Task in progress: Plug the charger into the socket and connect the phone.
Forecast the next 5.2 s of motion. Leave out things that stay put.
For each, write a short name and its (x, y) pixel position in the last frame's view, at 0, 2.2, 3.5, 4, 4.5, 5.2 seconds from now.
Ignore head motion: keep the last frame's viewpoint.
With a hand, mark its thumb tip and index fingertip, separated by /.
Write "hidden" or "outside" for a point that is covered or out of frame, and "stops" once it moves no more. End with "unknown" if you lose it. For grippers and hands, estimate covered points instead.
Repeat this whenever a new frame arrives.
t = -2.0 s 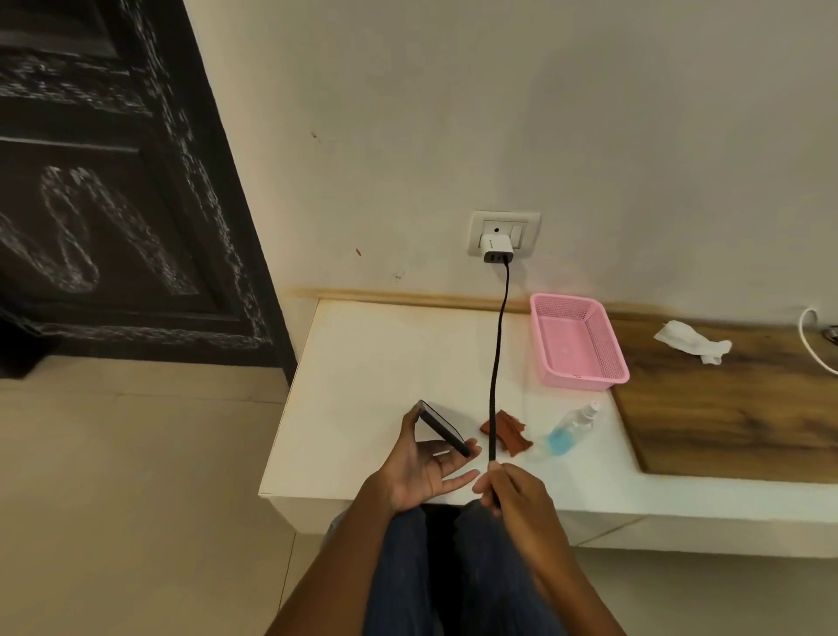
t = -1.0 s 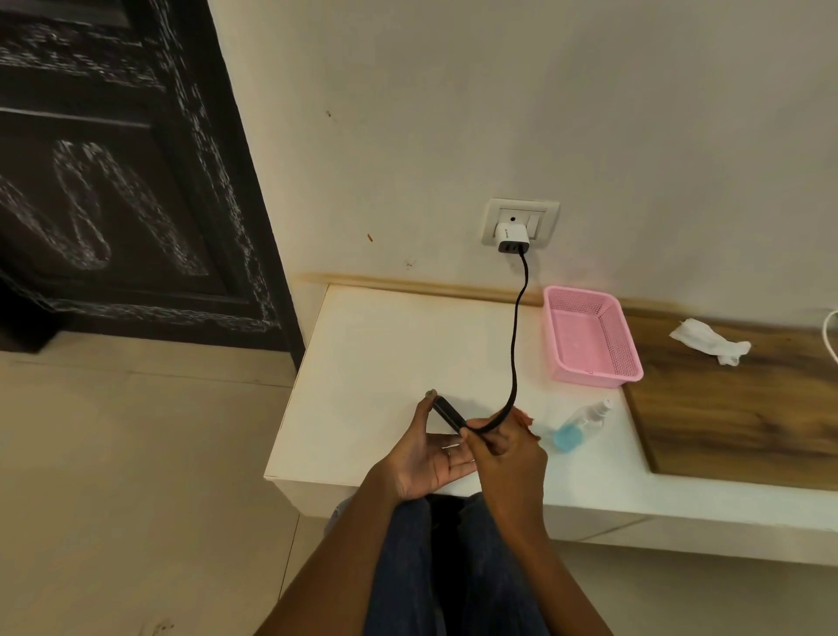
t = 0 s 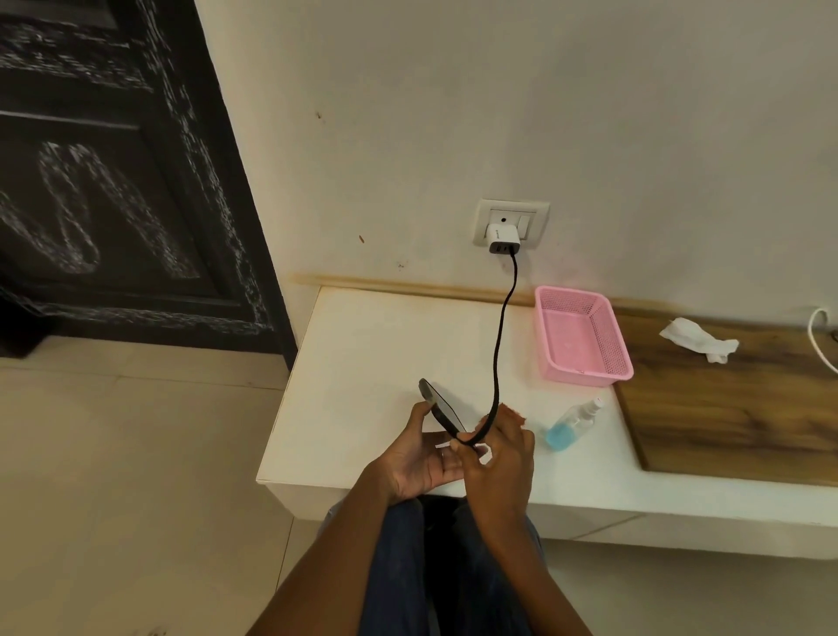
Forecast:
black charging cable: (496, 357) hidden hidden hidden (486, 374) (486, 360)

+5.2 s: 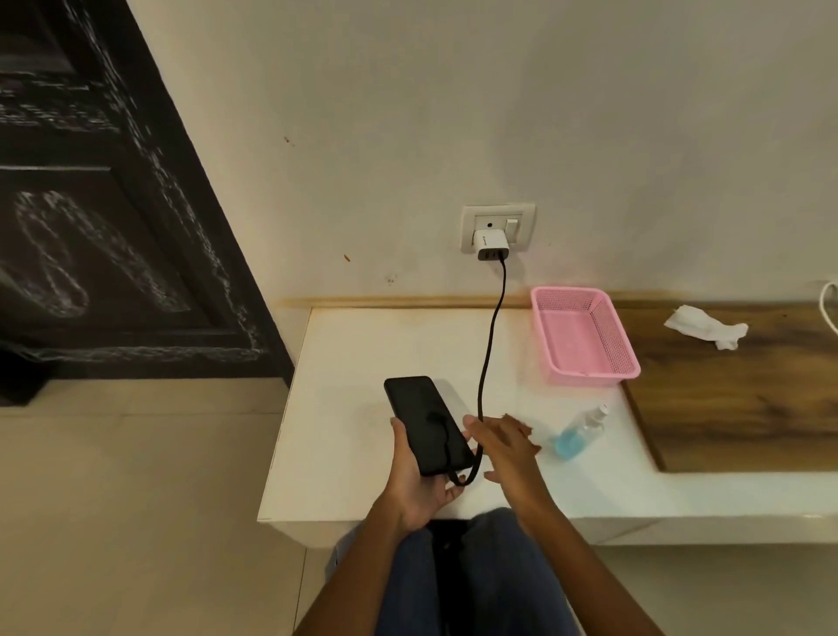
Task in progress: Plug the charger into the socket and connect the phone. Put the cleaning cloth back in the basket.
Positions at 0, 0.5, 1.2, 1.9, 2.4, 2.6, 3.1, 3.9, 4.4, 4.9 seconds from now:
black smartphone: (427, 425) (429, 425) (430, 420) (432, 414) (421, 399) (415, 393) (396, 384) (399, 364) (393, 362) (391, 361)
black charging cable: (483, 374) (493, 377) (493, 379) (500, 380) (493, 365) (487, 358) (474, 332) (486, 325) (511, 314) (515, 325)
left hand: (396, 415)/(457, 428) (401, 418)/(466, 435) (403, 417)/(458, 424) (417, 419)/(450, 417) (371, 404)/(434, 395) (376, 392)/(426, 383) (372, 384)/(408, 374) (361, 362)/(397, 373) (367, 359)/(391, 365) (379, 363)/(396, 373)
right hand: (466, 419)/(467, 427) (467, 455)/(472, 444) (471, 455)/(478, 439) (487, 470)/(480, 449) (502, 442)/(497, 437) (505, 423)/(498, 422) (492, 379)/(489, 376) (480, 343)/(494, 340) (510, 312)/(518, 315) (522, 286)/(524, 298)

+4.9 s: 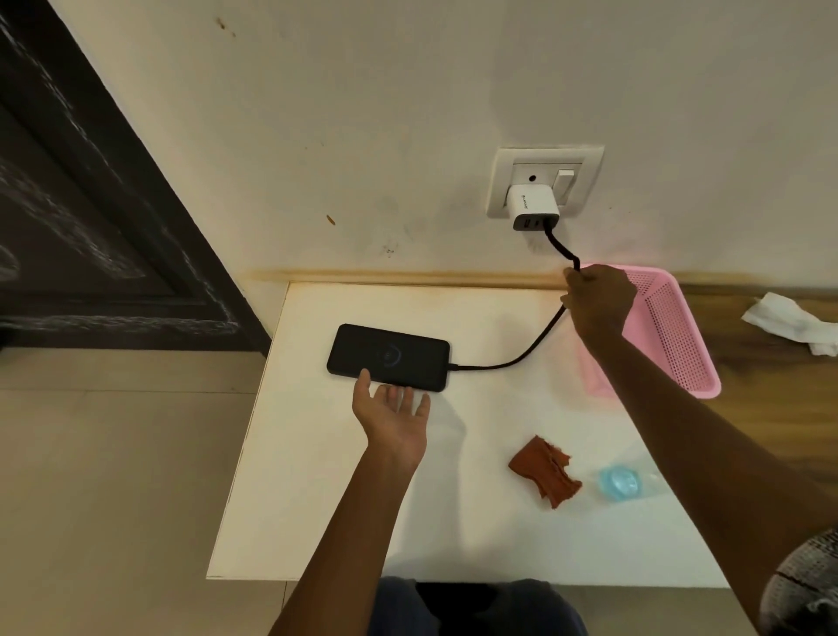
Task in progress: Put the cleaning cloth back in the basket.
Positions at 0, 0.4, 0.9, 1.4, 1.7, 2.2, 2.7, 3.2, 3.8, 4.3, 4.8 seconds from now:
black charging cable: (555, 319) (557, 316) (576, 321) stops
rust-red cleaning cloth: (545, 471) (545, 471) (545, 471) (545, 471) (545, 471) (543, 467) (543, 464) (542, 459) (538, 485) (573, 569) (610, 626)
small clear spray bottle with blue liquid: (634, 480) (634, 480) (634, 480) (634, 480) (650, 476) (686, 443) (646, 318) (637, 297) (656, 317) stops
left hand: (372, 368)/(395, 376) (386, 364)/(409, 376) (436, 413)/(443, 414) (538, 471)/(516, 449) (533, 463)/(506, 438) (516, 457)/(494, 443) (517, 448)/(487, 441) (515, 444)/(488, 440) (507, 462)/(509, 456) (569, 568)/(555, 532) (543, 571)/(547, 582)
right hand: (569, 267)/(569, 282) (570, 311)/(574, 283) (612, 416)/(599, 405) (631, 500)/(677, 484) (611, 476)/(656, 457) (646, 442)/(683, 431) (624, 323)/(662, 309) (617, 311)/(656, 290) (553, 507)/(561, 485) (570, 582)/(573, 557) (699, 551)/(726, 550)

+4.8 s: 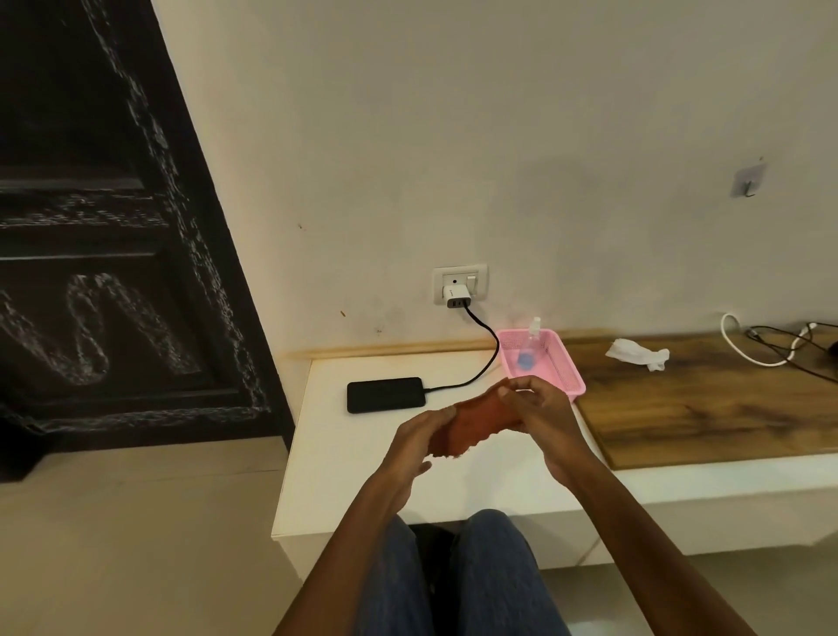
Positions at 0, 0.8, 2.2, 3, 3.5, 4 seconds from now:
rust-red cleaning cloth: (474, 420) (485, 424) (482, 421) (516, 423) (546, 420) (547, 392)
left hand: (449, 407)/(454, 419) (473, 395)/(478, 391) (466, 398)/(469, 381) (518, 418)/(499, 397) (540, 415)/(530, 402) (536, 390)/(537, 379)
right hand: (499, 387)/(505, 381) (513, 377)/(513, 379) (499, 411)/(501, 397) (533, 401)/(538, 389) (551, 417)/(559, 405) (556, 390)/(558, 384)

